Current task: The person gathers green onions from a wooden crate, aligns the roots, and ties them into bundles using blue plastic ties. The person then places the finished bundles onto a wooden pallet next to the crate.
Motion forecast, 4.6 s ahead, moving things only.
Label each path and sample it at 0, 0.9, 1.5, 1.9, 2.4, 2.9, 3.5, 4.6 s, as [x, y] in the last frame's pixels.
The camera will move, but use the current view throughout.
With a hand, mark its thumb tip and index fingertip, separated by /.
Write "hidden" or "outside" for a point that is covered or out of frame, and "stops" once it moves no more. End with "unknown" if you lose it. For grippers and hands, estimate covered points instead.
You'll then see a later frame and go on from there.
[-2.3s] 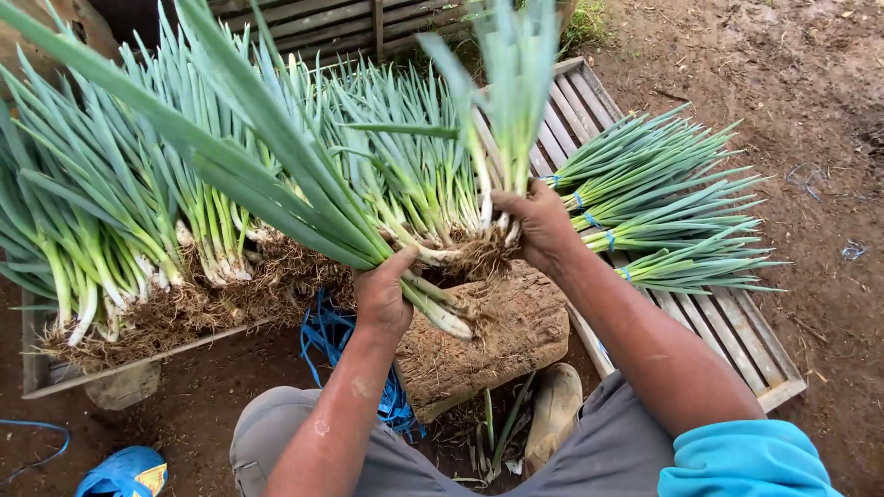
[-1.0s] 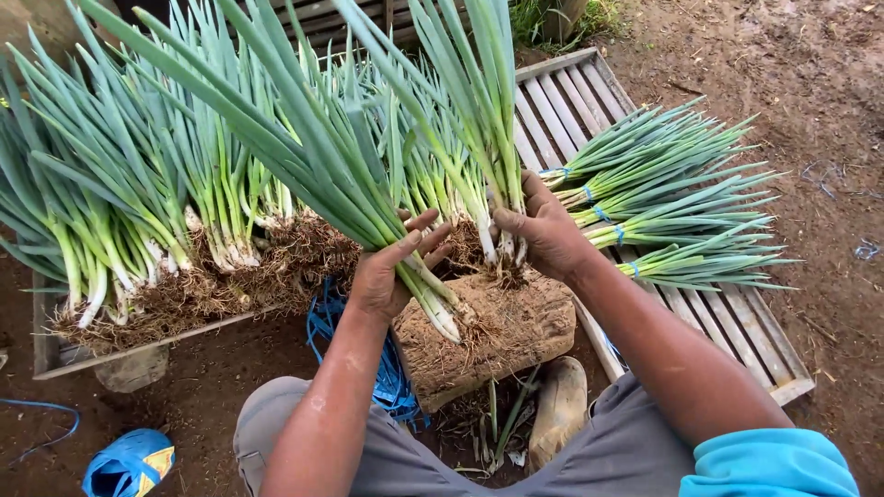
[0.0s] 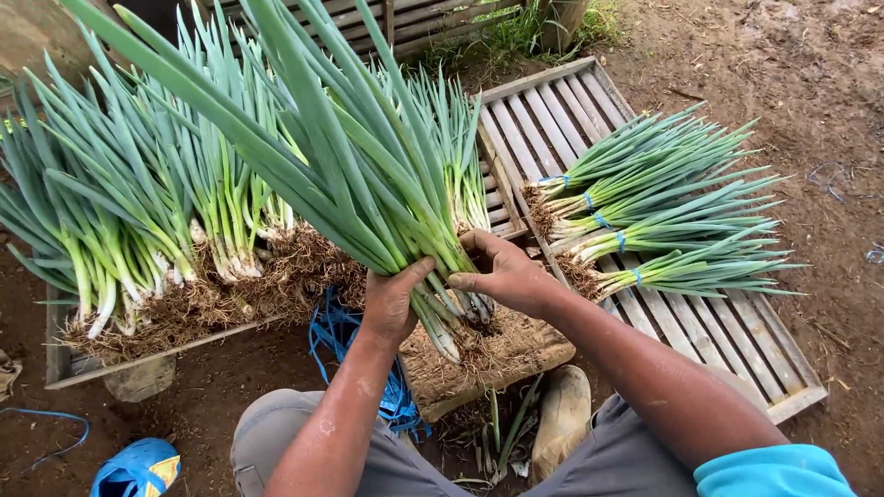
large bunch of green onions: [366, 200] [373, 205] [307, 211] [269, 218] [252, 220] [325, 204] [344, 219] [399, 225]
small bunch of green onions: [428, 186] [453, 169] [472, 156] [524, 150] [458, 148] hidden hidden hidden
left hand: [447, 260]/[412, 228] [437, 250]/[401, 225] [404, 245]/[368, 222] [369, 245]/[345, 234] [349, 249]/[328, 211] [390, 232]/[369, 225] [412, 258]/[398, 242] [446, 287]/[447, 260]
right hand: [451, 284]/[454, 255] [450, 276]/[457, 249] [461, 249]/[461, 226] [490, 216]/[488, 190] [460, 235]/[488, 164] [435, 283]/[424, 258] [417, 309]/[420, 292] [463, 242]/[456, 187]

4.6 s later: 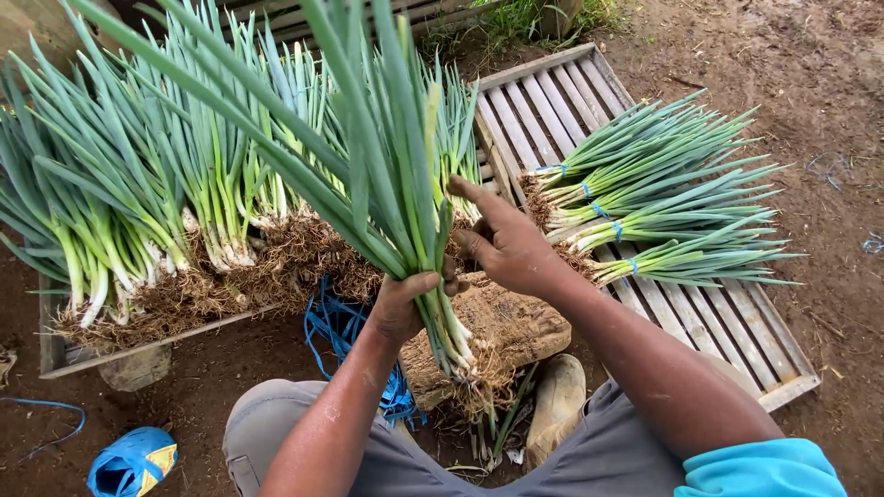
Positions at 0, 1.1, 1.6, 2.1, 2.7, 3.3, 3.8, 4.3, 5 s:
large bunch of green onions: [394, 214] [429, 224] [446, 221] [454, 217] [419, 230] [511, 240] [523, 274] [573, 297] [590, 285]
pale green onion leaf: hidden hidden [498, 191] [545, 171] [507, 319] [470, 461] stops
left hand: [441, 277]/[443, 249] [453, 306]/[464, 282] [479, 306]/[473, 288] [490, 286]/[483, 278] [435, 315]/[449, 291] [491, 335]/[477, 317] [442, 257]/[433, 266] [508, 271]/[503, 278] [391, 248]/[368, 229]
right hand: [459, 231]/[451, 175] [467, 248]/[465, 231] [476, 244]/[467, 228] [496, 200]/[496, 193] [541, 277]/[513, 269] [628, 196]/[566, 174] outside/[850, 90] [496, 352]/[501, 247] [501, 306]/[503, 297]

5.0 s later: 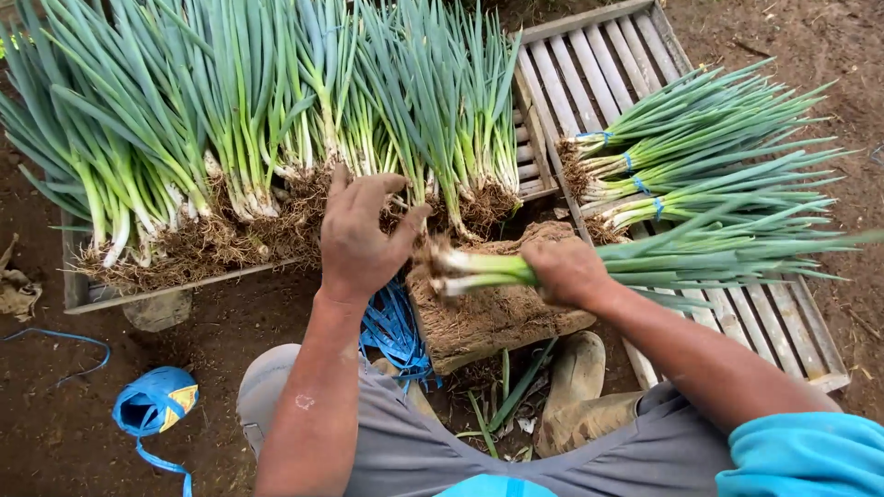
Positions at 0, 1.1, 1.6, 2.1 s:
large bunch of green onions: [628, 262] [627, 254] [585, 269] [616, 266]
right hand: [530, 276]/[532, 268] [519, 238]/[543, 238] [509, 262]/[525, 262] [518, 274]/[523, 270]

